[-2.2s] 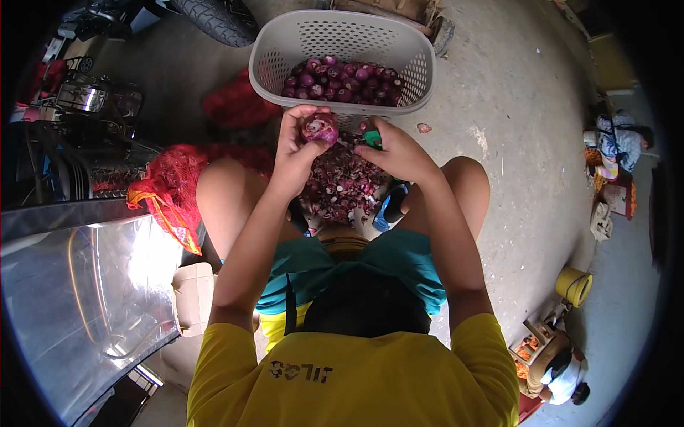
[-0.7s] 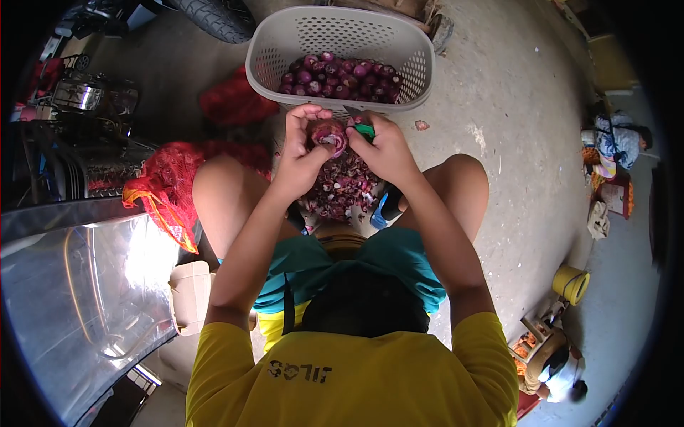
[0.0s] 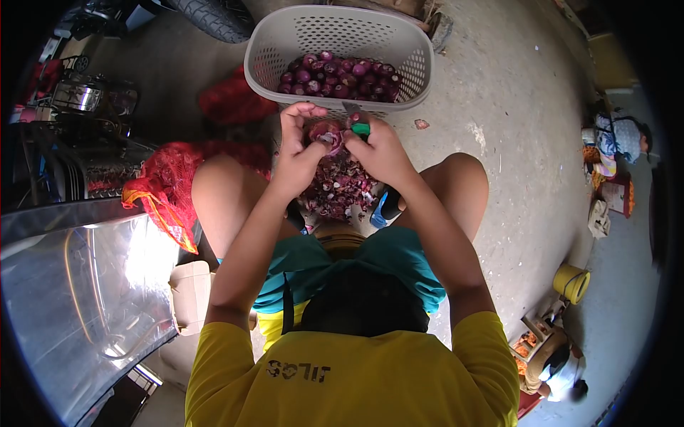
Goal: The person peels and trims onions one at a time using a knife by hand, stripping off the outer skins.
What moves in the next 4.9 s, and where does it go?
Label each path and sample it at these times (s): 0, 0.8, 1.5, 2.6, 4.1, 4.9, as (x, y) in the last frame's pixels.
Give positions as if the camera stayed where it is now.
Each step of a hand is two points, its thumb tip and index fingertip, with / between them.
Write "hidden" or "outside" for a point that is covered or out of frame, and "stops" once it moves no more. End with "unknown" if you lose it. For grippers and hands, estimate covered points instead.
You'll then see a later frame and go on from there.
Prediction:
green-handled knife: (360, 126) (361, 131) (374, 130) (381, 137) hidden (366, 143)
left hand: (326, 145)/(312, 107) (337, 136)/(316, 107) (325, 130)/(323, 108) (321, 135)/(319, 99) (338, 160)/(338, 111) (347, 157)/(341, 130)
right hand: (343, 138)/(348, 129) (343, 137)/(349, 125) (351, 130)/(352, 128) (377, 147)/(381, 137) (363, 133)/(366, 130) (357, 153)/(347, 126)

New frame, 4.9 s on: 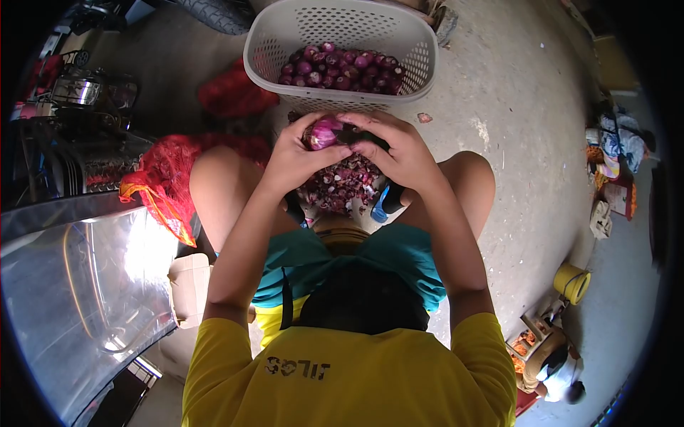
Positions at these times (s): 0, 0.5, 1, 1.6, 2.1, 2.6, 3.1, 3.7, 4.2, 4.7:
red onion: (323, 133) (324, 141) (326, 140) (321, 142) (322, 143) (322, 144) (321, 144) (318, 146) (321, 147) (323, 131)
green-handled knife: (366, 137) (366, 148) (374, 139) (366, 146) (369, 146) (371, 146) (367, 150) (364, 150) (373, 146) (380, 137)
left hand: (346, 151)/(340, 123) (343, 166)/(338, 132) (345, 162)/(340, 132) (343, 162)/(337, 135) (344, 162)/(338, 135) (344, 164)/(338, 135) (340, 166)/(339, 133) (341, 169)/(337, 138) (340, 172)/(339, 138) (326, 143)/(332, 112)
right hand: (356, 147)/(346, 119) (350, 155)/(340, 134) (354, 144)/(345, 126) (349, 151)/(336, 133) (346, 149)/(335, 131) (351, 153)/(341, 127) (346, 156)/(337, 134) (343, 156)/(336, 138) (349, 150)/(340, 134) (372, 125)/(364, 110)

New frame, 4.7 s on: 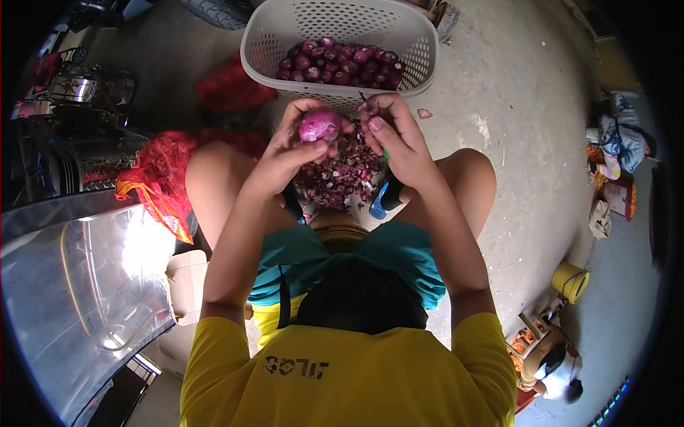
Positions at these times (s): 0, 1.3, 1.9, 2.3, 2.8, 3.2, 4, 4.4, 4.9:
red onion: (320, 127) (322, 116) (321, 116) (319, 116) (319, 113) (320, 111) (319, 113) (318, 115) (331, 119)
green-handled knife: (378, 133) (362, 129) (356, 131) (355, 131) (355, 130) (363, 127) (358, 134) (362, 128) (375, 121)
left hand: (323, 139)/(329, 107) (321, 126)/(326, 90) (325, 134)/(326, 91) (324, 132)/(321, 92) (326, 129)/(316, 90) (324, 128)/(310, 87) (317, 123)/(308, 95) (317, 122)/(304, 101) (332, 122)/(331, 95)
right hand: (371, 120)/(363, 105) (352, 134)/(346, 106) (340, 139)/(343, 115) (338, 132)/(338, 118) (336, 126)/(338, 112) (345, 118)/(341, 110) (355, 114)/(352, 104) (338, 124)/(348, 94) (354, 112)/(355, 109)

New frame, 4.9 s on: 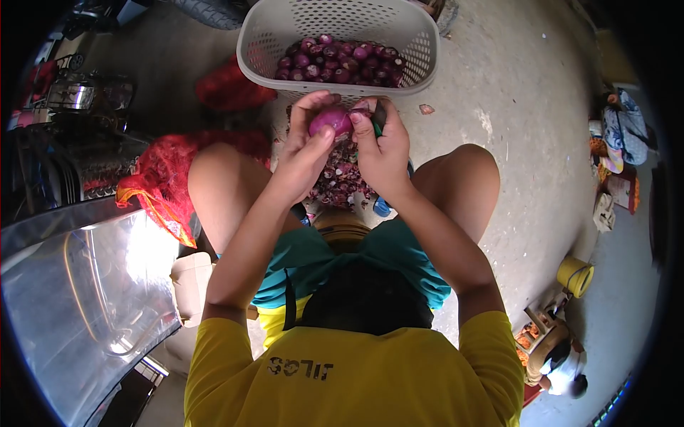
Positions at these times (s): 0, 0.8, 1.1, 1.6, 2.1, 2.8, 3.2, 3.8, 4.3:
green-handled knife: (377, 123) (401, 116) (392, 114) (379, 122) (368, 129) (361, 134) (358, 139) hidden hidden
left hand: (332, 125)/(331, 97) (337, 145)/(329, 97) (336, 138)/(318, 90) (333, 154)/(327, 88) (331, 163)/(336, 91) (322, 162)/(335, 99) (322, 164)/(336, 105) (327, 146)/(327, 96) (342, 148)/(334, 108)
right hand: (355, 114)/(356, 110) (383, 94)/(385, 90) (380, 110)/(384, 86) (347, 140)/(357, 104) (337, 162)/(351, 118) (333, 154)/(353, 128) (334, 157)/(352, 134) (332, 134)/(349, 131) (346, 125)/(345, 128)

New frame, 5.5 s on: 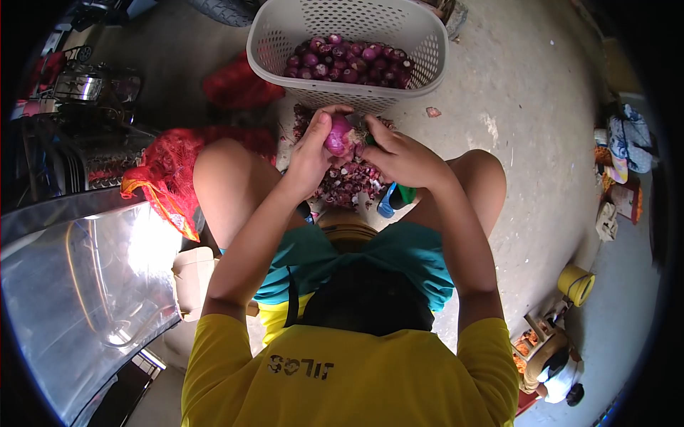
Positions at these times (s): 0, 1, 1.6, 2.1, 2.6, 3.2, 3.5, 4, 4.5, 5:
red onion: (341, 136) (333, 132) (324, 123) (313, 114) (320, 117) (326, 117) (336, 123) (335, 119) (329, 115) (334, 118)
green-handled knife: (370, 139) (359, 143) (360, 148) (368, 150) (368, 136) (383, 129) (389, 122) (400, 115) (380, 109) (374, 103)
left hand: (321, 113)/(348, 112) (306, 112)/(336, 112) (292, 105)/(323, 96) (287, 102)/(305, 90) (302, 108)/(315, 95) (311, 109)/(308, 99) (335, 125)/(326, 104) (327, 124)/(326, 95) (325, 116)/(317, 92) (330, 117)/(324, 98)
right hand: (364, 158)/(366, 123) (331, 147)/(349, 130) (332, 155)/(353, 131) (343, 161)/(355, 134) (343, 136)/(341, 115) (347, 138)/(356, 126) (356, 123)/(373, 121) (375, 113)/(382, 107) (366, 115)/(377, 100) (367, 108)/(376, 105)

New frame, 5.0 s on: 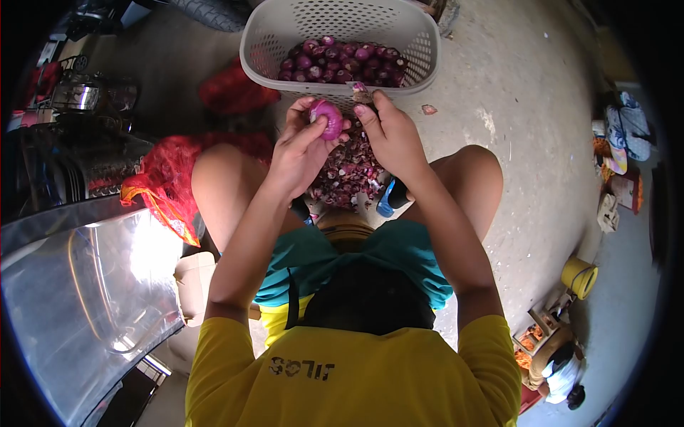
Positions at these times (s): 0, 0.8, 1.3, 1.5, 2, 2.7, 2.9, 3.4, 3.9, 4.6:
red onion: (326, 120) (329, 122) (329, 126) (329, 126) (325, 131) (337, 136) (331, 134) (329, 134) (330, 137) (331, 131)
green-handled knife: (366, 102) (372, 125) (381, 121) (375, 123) (390, 119) (378, 122) (378, 124) (372, 133) (359, 139) (381, 128)
left hand: (322, 119)/(316, 100) (331, 124)/(320, 103) (326, 129)/(320, 105) (331, 132)/(325, 109) (316, 123)/(329, 109) (329, 137)/(329, 115) (342, 141)/(336, 118) (344, 145)/(333, 115) (342, 148)/(333, 121) (328, 146)/(322, 116)
right hand: (358, 108)/(367, 105) (349, 128)/(362, 119) (357, 119)/(359, 111) (348, 126)/(352, 116) (360, 115)/(366, 104) (353, 126)/(358, 117) (356, 126)/(359, 117) (348, 136)/(352, 121) (350, 144)/(353, 122) (358, 121)/(357, 118)

